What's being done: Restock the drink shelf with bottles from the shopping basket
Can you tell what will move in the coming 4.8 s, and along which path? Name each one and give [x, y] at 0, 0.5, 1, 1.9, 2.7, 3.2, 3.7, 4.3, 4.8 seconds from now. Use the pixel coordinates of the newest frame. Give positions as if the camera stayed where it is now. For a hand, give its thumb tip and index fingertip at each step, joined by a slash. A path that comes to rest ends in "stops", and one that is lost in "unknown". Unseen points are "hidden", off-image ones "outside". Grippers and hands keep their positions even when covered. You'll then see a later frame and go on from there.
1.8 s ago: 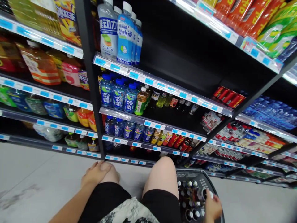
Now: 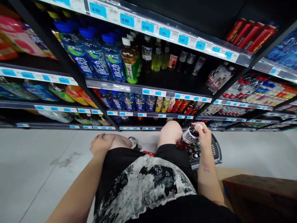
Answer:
right hand: [196, 125]/[192, 124] [192, 127]/[188, 128] [177, 139]/[187, 133] [178, 137]/[189, 132] stops

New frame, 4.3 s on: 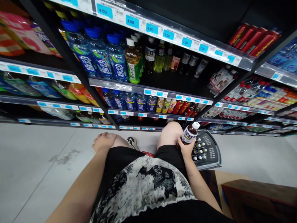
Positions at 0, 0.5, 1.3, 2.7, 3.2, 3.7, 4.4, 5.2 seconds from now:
dark oolong tea bottle with white cap: [189, 134] [189, 134] [190, 133] [193, 99] [188, 79] [185, 70] [184, 67] [145, 66]
left hand: [116, 134]/[107, 133] [115, 133]/[107, 133] [116, 134]/[107, 133] [121, 133]/[116, 130] [120, 133]/[116, 130] [121, 131]/[116, 129] [118, 130]/[113, 130] [119, 130]/[114, 130]
right hand: [179, 138]/[191, 133] [179, 138]/[191, 133] [179, 138]/[191, 133] [182, 102]/[191, 100] [178, 83]/[188, 79] [178, 76]/[186, 74] [176, 76]/[186, 73] [139, 80]/[146, 71]

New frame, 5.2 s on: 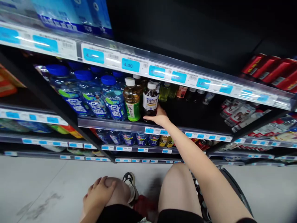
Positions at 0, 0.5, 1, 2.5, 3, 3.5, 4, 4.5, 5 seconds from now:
dark oolong tea bottle with white cap: [150, 101] [148, 103] [148, 103] [148, 103] [148, 103] [148, 103] [148, 103] [154, 104] [199, 100]
dark oolong tea bottle with white cap: hidden hidden [160, 95] [205, 105] [204, 105] [203, 103] hidden hidden hidden
right hand: [142, 117]/[151, 104] [156, 94]/[156, 91] [154, 88]/[158, 82] [201, 107]/[208, 106] [201, 107]/[202, 105] [198, 108]/[199, 104] [174, 111]/[175, 103] [149, 115]/[157, 106] [193, 105]/[200, 100]

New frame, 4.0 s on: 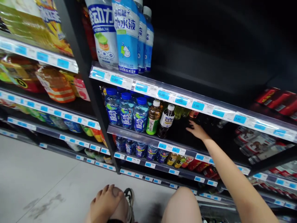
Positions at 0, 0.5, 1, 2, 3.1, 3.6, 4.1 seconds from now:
dark oolong tea bottle with white cap: [167, 121] [171, 121] [212, 122] [213, 125] [223, 125] stops
left hand: [119, 192]/[114, 186] [123, 194]/[120, 185] [127, 190]/[123, 183] [127, 189]/[122, 182] [118, 193]/[114, 186] [127, 189]/[121, 183] [142, 197]/[134, 185]
right hand: [187, 129]/[189, 122] [165, 130]/[173, 124] [206, 127]/[214, 122] [206, 129]/[212, 126] unknown

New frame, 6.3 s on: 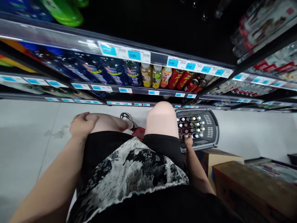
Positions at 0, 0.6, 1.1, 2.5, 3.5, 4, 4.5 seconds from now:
dark oolong tea bottle with white cap: hidden [205, 136] [186, 166] [169, 159] [175, 152] [170, 149] [174, 150]

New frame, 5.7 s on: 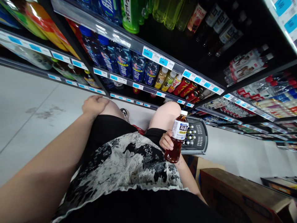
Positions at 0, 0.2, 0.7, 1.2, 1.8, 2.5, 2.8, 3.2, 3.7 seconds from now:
dark oolong tea bottle with white cap: [177, 136] [177, 136] [177, 136] [176, 135] [176, 135] [173, 134] [162, 132] [150, 122] [205, 50]
right hand: [170, 135]/[167, 137] [171, 135]/[169, 137] [172, 135]/[169, 137] [172, 135]/[169, 137] [171, 134]/[167, 136] [177, 132]/[166, 132] [169, 133]/[157, 125] [149, 129]/[144, 121] [189, 52]/[210, 41]

